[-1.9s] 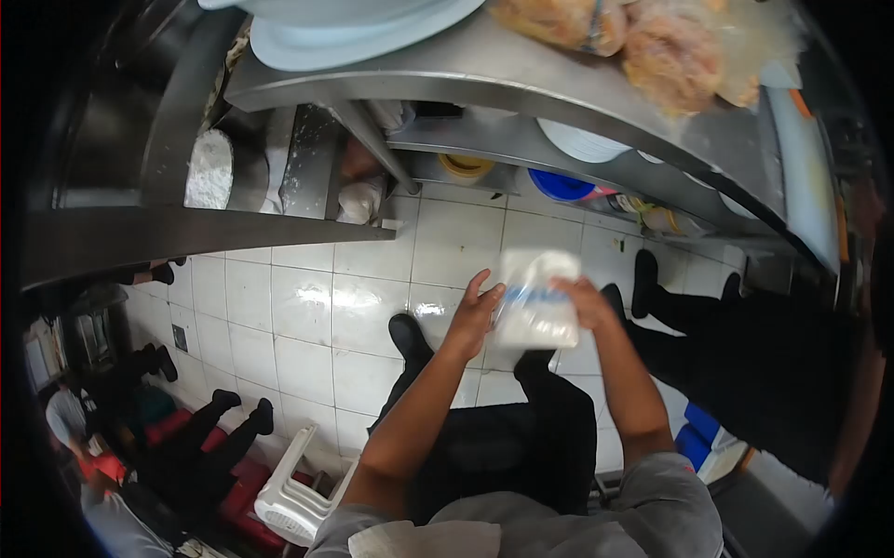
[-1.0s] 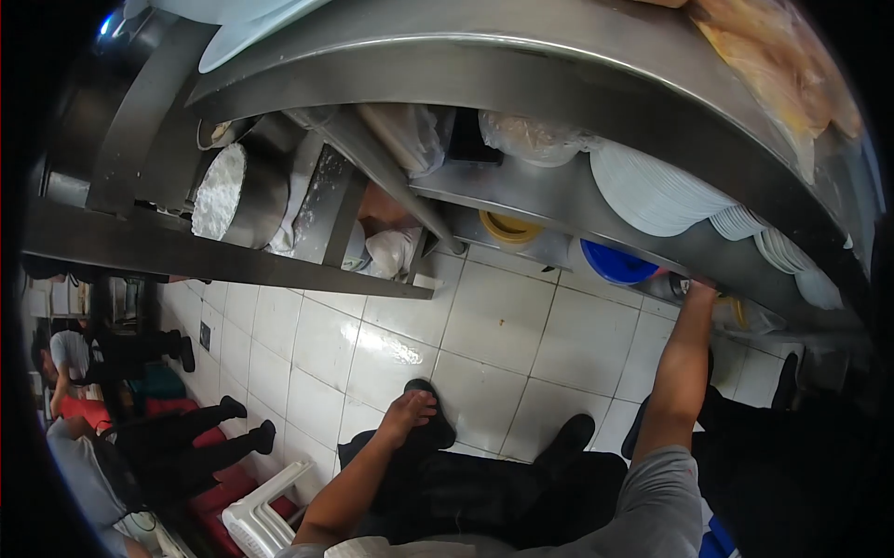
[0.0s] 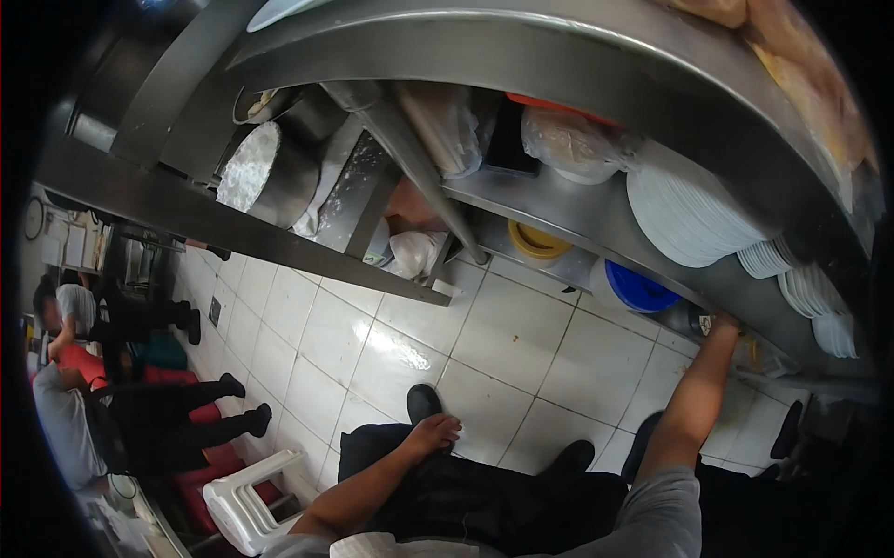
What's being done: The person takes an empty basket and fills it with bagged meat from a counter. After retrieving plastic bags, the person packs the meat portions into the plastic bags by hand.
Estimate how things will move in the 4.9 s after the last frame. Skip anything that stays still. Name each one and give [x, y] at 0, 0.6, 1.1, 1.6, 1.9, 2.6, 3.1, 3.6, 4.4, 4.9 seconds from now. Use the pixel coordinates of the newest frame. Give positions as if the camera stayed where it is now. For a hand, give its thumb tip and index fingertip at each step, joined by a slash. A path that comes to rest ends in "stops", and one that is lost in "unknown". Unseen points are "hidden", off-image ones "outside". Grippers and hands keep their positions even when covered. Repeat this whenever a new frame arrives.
white bowl with yellow residue: hidden hidden hidden hidden hidden hidden hidden hidden [106, 393] [104, 352]
crumpled yellow-stained plastic wrap: hidden hidden hidden hidden hidden hidden hidden hidden [108, 410] [105, 361]
left hand: [454, 416]/[458, 422] [414, 447]/[423, 449] [188, 382]/[213, 387] [143, 383]/[175, 386] [124, 375]/[170, 381] [128, 375]/[181, 386] [134, 382]/[179, 389] [134, 409]/[180, 416] [139, 463]/[152, 464] [120, 410]/[128, 409]
right hand: [751, 285]/[745, 270] [682, 391]/[678, 384] [474, 529]/[463, 484] unknown

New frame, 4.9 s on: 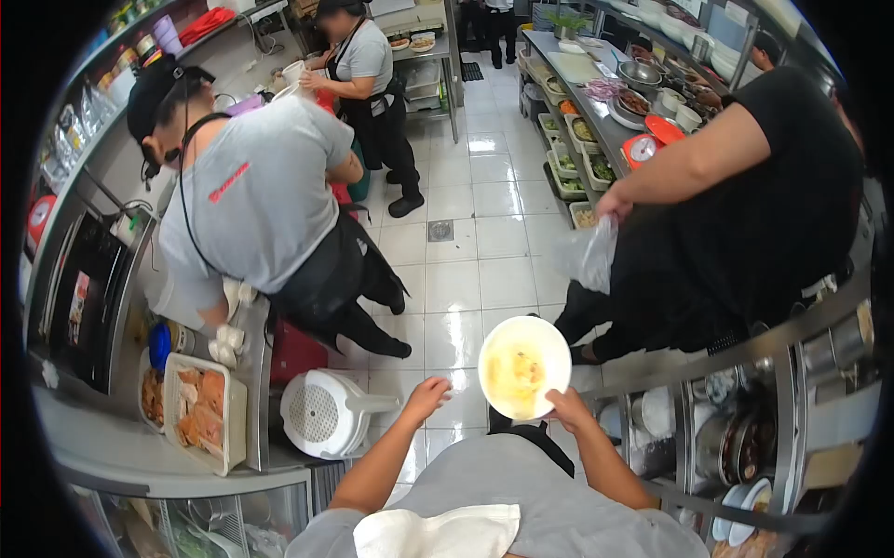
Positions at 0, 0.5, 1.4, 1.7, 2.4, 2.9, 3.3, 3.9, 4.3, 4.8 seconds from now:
white bowl with yellow residue: [524, 367] [458, 232] [493, 149] [486, 112] [516, 70] [488, 38] [492, 33] [502, 28] [504, 29] [516, 25]
crumpled yellow-stained plastic wrap: [517, 374] [455, 241] [492, 153] [484, 116] [512, 70] [490, 34] [494, 31] [528, 20] hidden hidden
left hand: [446, 380]/[449, 382] [366, 436]/[365, 439] [260, 190]/[259, 176] [370, 195]/[366, 196] [498, 45]/[499, 44] [487, 38]/[488, 33] [492, 34]/[496, 33] [524, 21]/[527, 22] [492, 20]/[492, 21] [483, 11]/[483, 12]
right hand: [547, 391]/[539, 384] [475, 251]/[471, 252] [503, 161]/[501, 165] [496, 121]/[495, 125] [519, 76]/[519, 80] [498, 41]/[497, 45] [499, 37]/[498, 40] [506, 33]/[506, 35] [508, 32]/[508, 35] [518, 26]/[518, 29]

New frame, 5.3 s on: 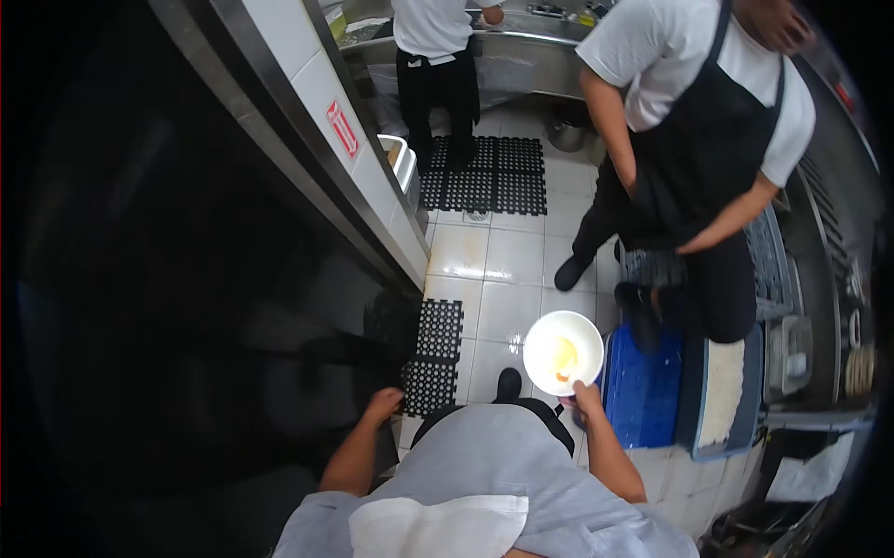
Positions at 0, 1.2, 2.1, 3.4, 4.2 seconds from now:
white bowl with yellow residue: [563, 353] [336, 57] [347, 43] hidden hidden
left hand: [402, 394]/[399, 395] [385, 116]/[385, 121] [353, 107]/[356, 112] [447, 200]/[444, 217] [599, 317]/[604, 323]
right hand: [574, 379]/[569, 375] [350, 60]/[347, 66] [350, 44]/[350, 47] [418, 169]/[420, 170] [414, 455]/[416, 451]

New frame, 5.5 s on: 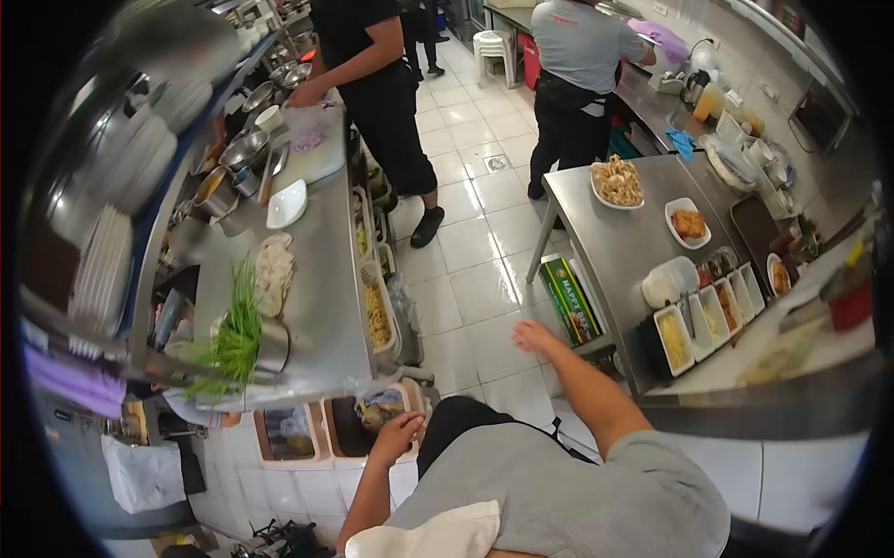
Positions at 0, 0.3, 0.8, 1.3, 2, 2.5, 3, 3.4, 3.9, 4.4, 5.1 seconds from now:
left hand: [418, 415]/[423, 414] [406, 281]/[408, 279] [447, 150]/[449, 152] [399, 224]/[399, 229] [427, 88]/[428, 92] [425, 102]/[426, 104] [409, 83]/[409, 85] [423, 35]/[423, 38] [449, 20]/[448, 23] outside outside
right hand: [516, 326]/[514, 330] [477, 247]/[475, 252] [519, 148]/[515, 150] [454, 89]/[451, 93] [478, 90]/[481, 94] [452, 63]/[454, 67] [481, 56]/[483, 59] [493, 47]/[493, 51] outside stops

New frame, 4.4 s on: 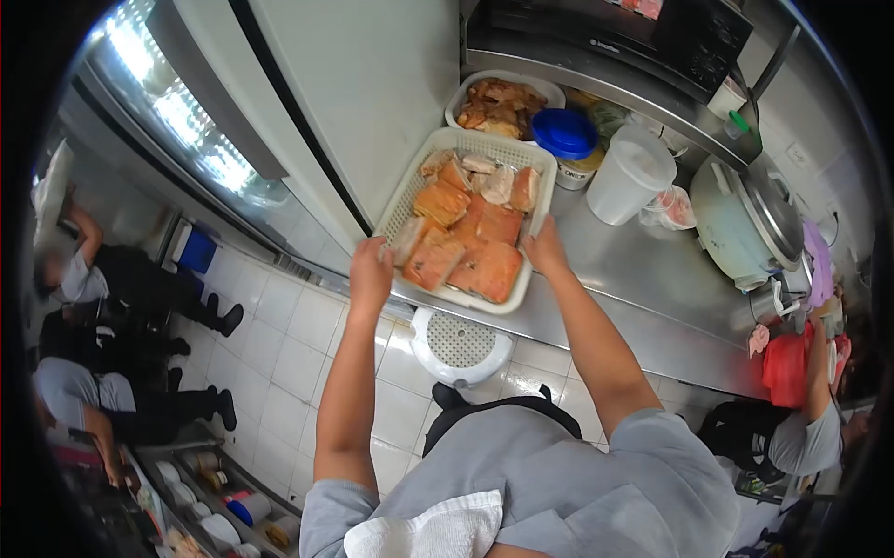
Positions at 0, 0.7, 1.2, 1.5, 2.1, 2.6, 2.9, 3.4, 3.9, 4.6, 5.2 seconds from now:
white basket of pork belly slabs: [468, 219] [515, 262] [516, 261] [518, 262] [521, 260] [532, 204] [412, 224] [377, 263] [404, 259] [415, 253] [415, 253]
empty white perforated basket: [468, 229] [513, 275] [519, 277] [522, 280] [576, 299] [576, 299] [576, 299] [576, 299] [576, 299] [576, 299] [582, 312]
left hand: [389, 249]/[383, 239] [444, 246]/[432, 232] [447, 241]/[435, 233] [450, 241]/[439, 233] [452, 221]/[447, 223] [432, 161]/[433, 169] [325, 182]/[327, 182] [295, 233]/[288, 238] [344, 230]/[340, 232] [306, 272]/[309, 258] [394, 343]/[400, 334]
right hand: [526, 233]/[547, 215] [586, 283]/[603, 276] [591, 280]/[603, 283] [592, 281]/[604, 287] [610, 270]/[611, 274] [652, 203]/[648, 205] [542, 215]/[541, 214] [473, 264]/[476, 269] [487, 261]/[492, 267] [526, 257]/[523, 253] [627, 377]/[645, 364]

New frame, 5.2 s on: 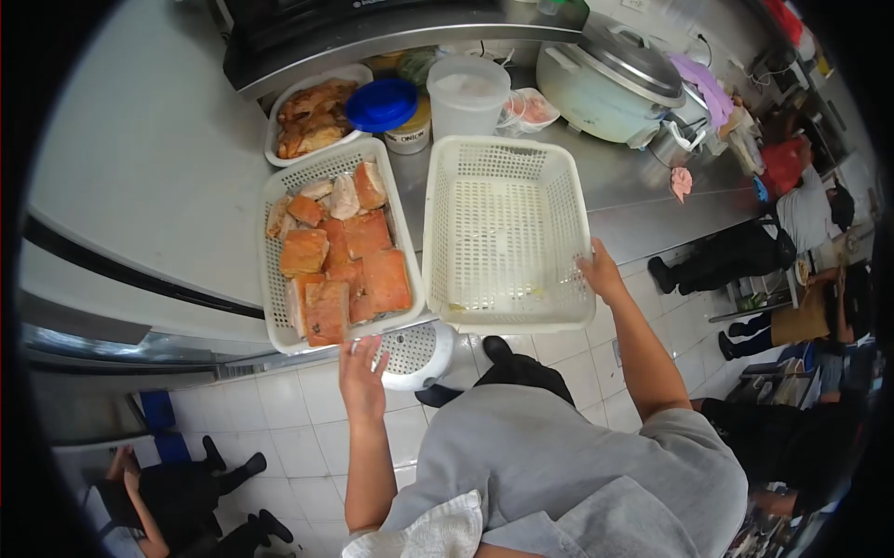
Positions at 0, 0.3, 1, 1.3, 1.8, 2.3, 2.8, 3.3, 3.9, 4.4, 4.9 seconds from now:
empty white perforated basket: [506, 233] [526, 239] [506, 277] [412, 411] [398, 556] outside outside outside outside outside outside
left hand: [355, 345]/[356, 336] [379, 348]/[376, 335] [506, 412]/[487, 394] [469, 520]/[453, 504] outside outside outside outside outside outside outside
right hand: [580, 257]/[588, 238] [606, 235]/[602, 217] [618, 260]/[612, 238] [527, 394]/[514, 377] outside outside outside outside unknown

